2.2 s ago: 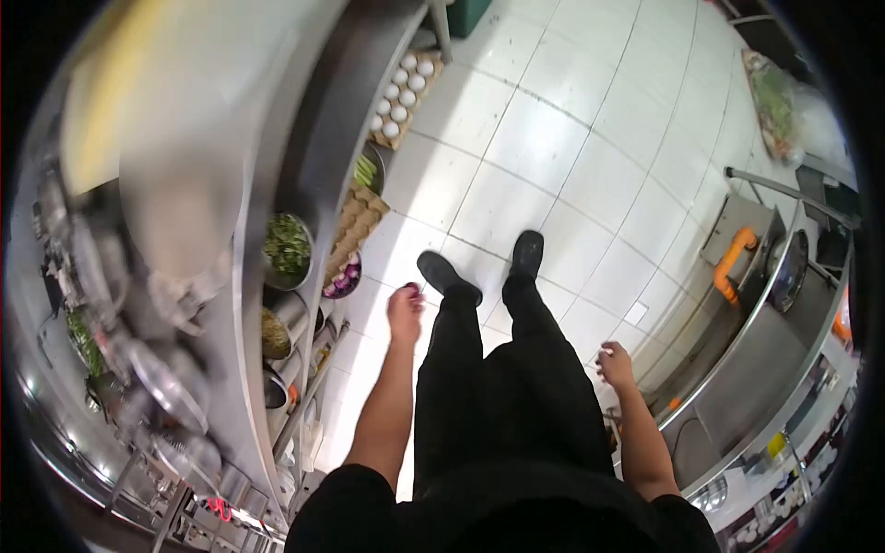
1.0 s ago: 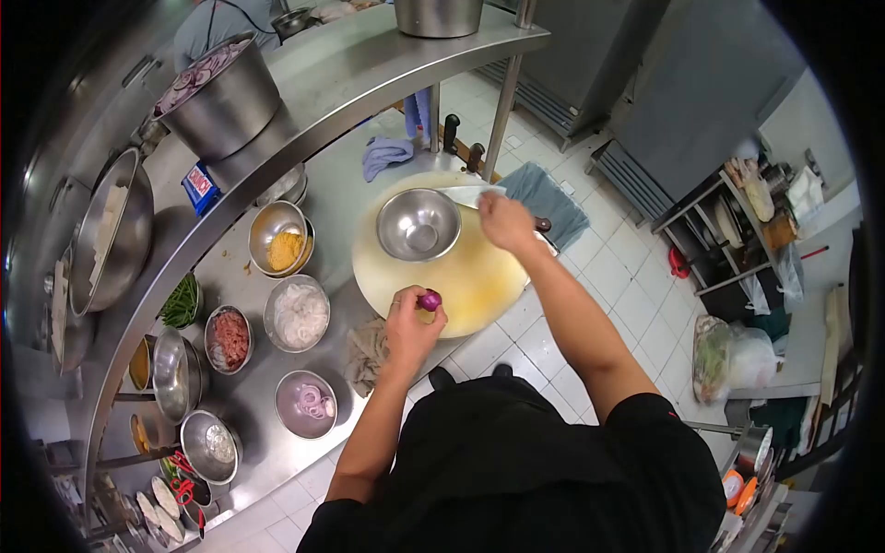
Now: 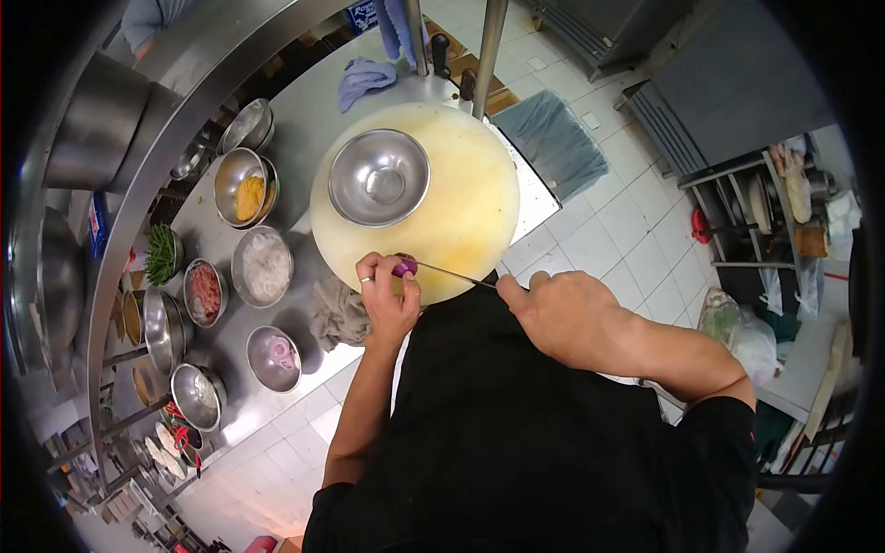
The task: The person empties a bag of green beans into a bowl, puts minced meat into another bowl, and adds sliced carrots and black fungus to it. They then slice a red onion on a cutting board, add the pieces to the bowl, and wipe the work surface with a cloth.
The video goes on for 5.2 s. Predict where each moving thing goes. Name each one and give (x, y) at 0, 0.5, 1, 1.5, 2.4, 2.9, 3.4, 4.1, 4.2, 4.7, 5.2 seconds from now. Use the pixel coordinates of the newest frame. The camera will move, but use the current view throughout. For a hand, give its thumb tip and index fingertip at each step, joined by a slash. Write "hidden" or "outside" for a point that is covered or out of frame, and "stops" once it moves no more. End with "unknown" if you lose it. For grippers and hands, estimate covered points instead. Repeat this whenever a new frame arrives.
red onion: (405, 265) (404, 265) (402, 266) (397, 267) (291, 149) (199, 39) stops
kitchen knife with dark handle: (456, 275) (445, 268) (442, 274) (491, 178) (480, 170) stops
red onion slices: hidden (406, 244) (406, 244) (406, 244) (340, 303) (313, 330) (273, 360) (197, 307) stops
steel bowl of onion rings: (274, 358) (274, 358) (274, 358) (274, 358) (274, 358) (274, 358) (271, 363) (195, 302) stops
empty steel bowl: (379, 177) (379, 177) (379, 177) (379, 177) (379, 177) (379, 177) (379, 177) (379, 177) (379, 177) (314, 386) (306, 478)
gray cleaning cloth: (339, 312) (339, 312) (339, 312) (339, 312) (339, 312) (339, 312) (339, 312) (339, 312) (339, 312) (339, 312) (274, 372)
left hand: (406, 271)/(402, 258) (403, 271)/(395, 257) (403, 270)/(394, 257) (407, 267)/(391, 257) (233, 43)/(198, 34) (310, 351)/(307, 345) (253, 395)/(251, 399) (200, 338)/(213, 336) (225, 346)/(235, 344) (303, 421)/(308, 405) (314, 490)/(319, 479)
right hand: (550, 316)/(531, 288) (516, 296)/(503, 276) (521, 307)/(515, 290) (543, 224)/(542, 206) (419, 257)/(402, 244) (309, 339)/(293, 340) (258, 362)/(245, 359) (357, 254)/(366, 244) (390, 215)/(404, 213) (310, 371)/(307, 352) (246, 394)/(240, 373)

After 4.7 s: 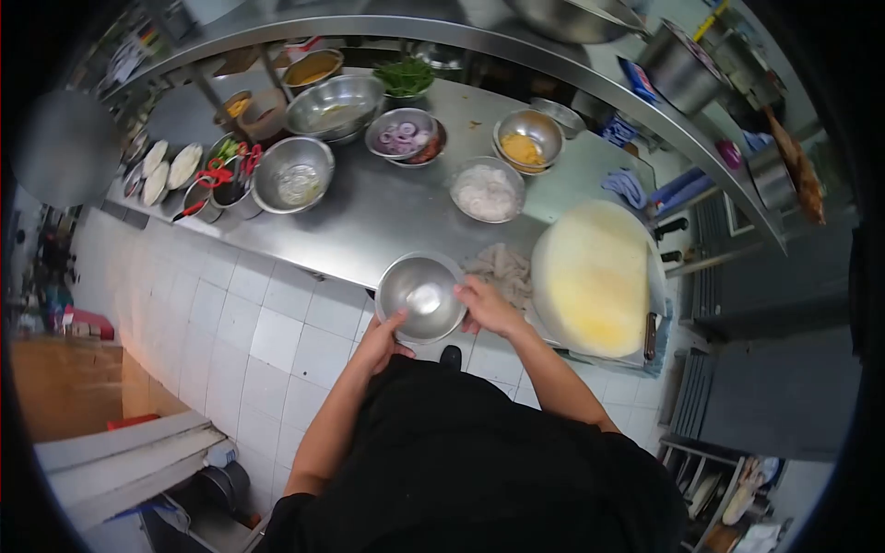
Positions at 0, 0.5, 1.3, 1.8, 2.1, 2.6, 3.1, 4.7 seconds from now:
empty steel bowl: (420, 296) (266, 344) (330, 448) (299, 389) (285, 359) (317, 514) outside hidden
shallow steel bowl: (557, 116) (557, 116) (554, 115) (593, 115) (535, 116) (332, 487) outside hidden
gray cleaning cloth: (501, 274) (397, 249) (387, 247) stops
left hand: (398, 306)/(398, 301) (268, 361)/(281, 357) (334, 459)/(342, 457) (312, 412)/(319, 409) (299, 383)/(306, 380) (324, 501)/(311, 492) outside outside
right hand: (468, 285)/(468, 273) (362, 231)/(372, 214) (573, 112)/(575, 135) (597, 134)/(599, 132) (558, 138)/(567, 123) (323, 464)/(315, 455) (276, 541)/(276, 536) (306, 501)/(310, 494)

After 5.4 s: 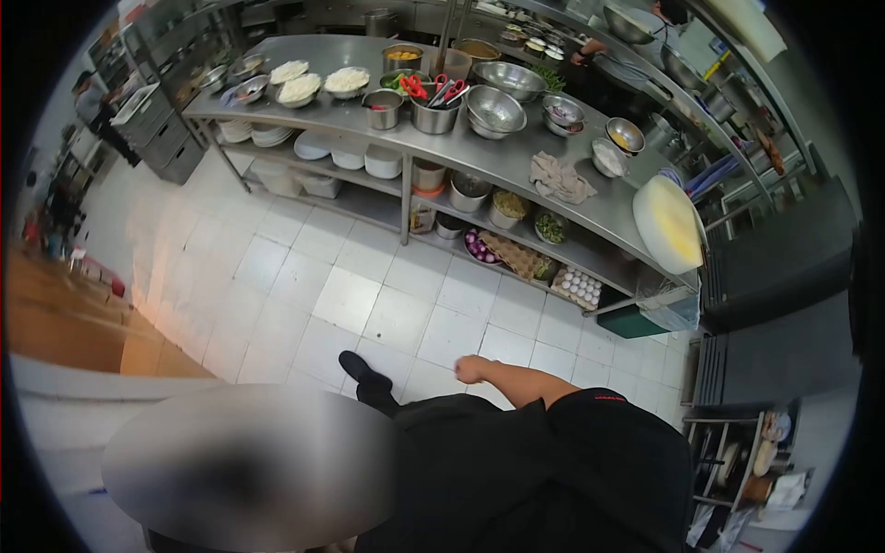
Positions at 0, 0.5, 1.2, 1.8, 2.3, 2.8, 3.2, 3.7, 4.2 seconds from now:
left hand: (381, 500)/(384, 504) (252, 320)/(248, 310) (260, 337)/(261, 342) (213, 86)/(210, 88) (316, 43)/(317, 38) (378, 225)/(388, 226) (352, 247)/(351, 244) (500, 384)/(507, 379) (428, 377)/(439, 375)
right hand: (459, 372)/(463, 375) (470, 248)/(476, 254) (519, 160)/(537, 157) (523, 189)/(543, 198) (356, 257)/(367, 267) (347, 367)/(353, 374) (357, 508)/(359, 508) outside outside

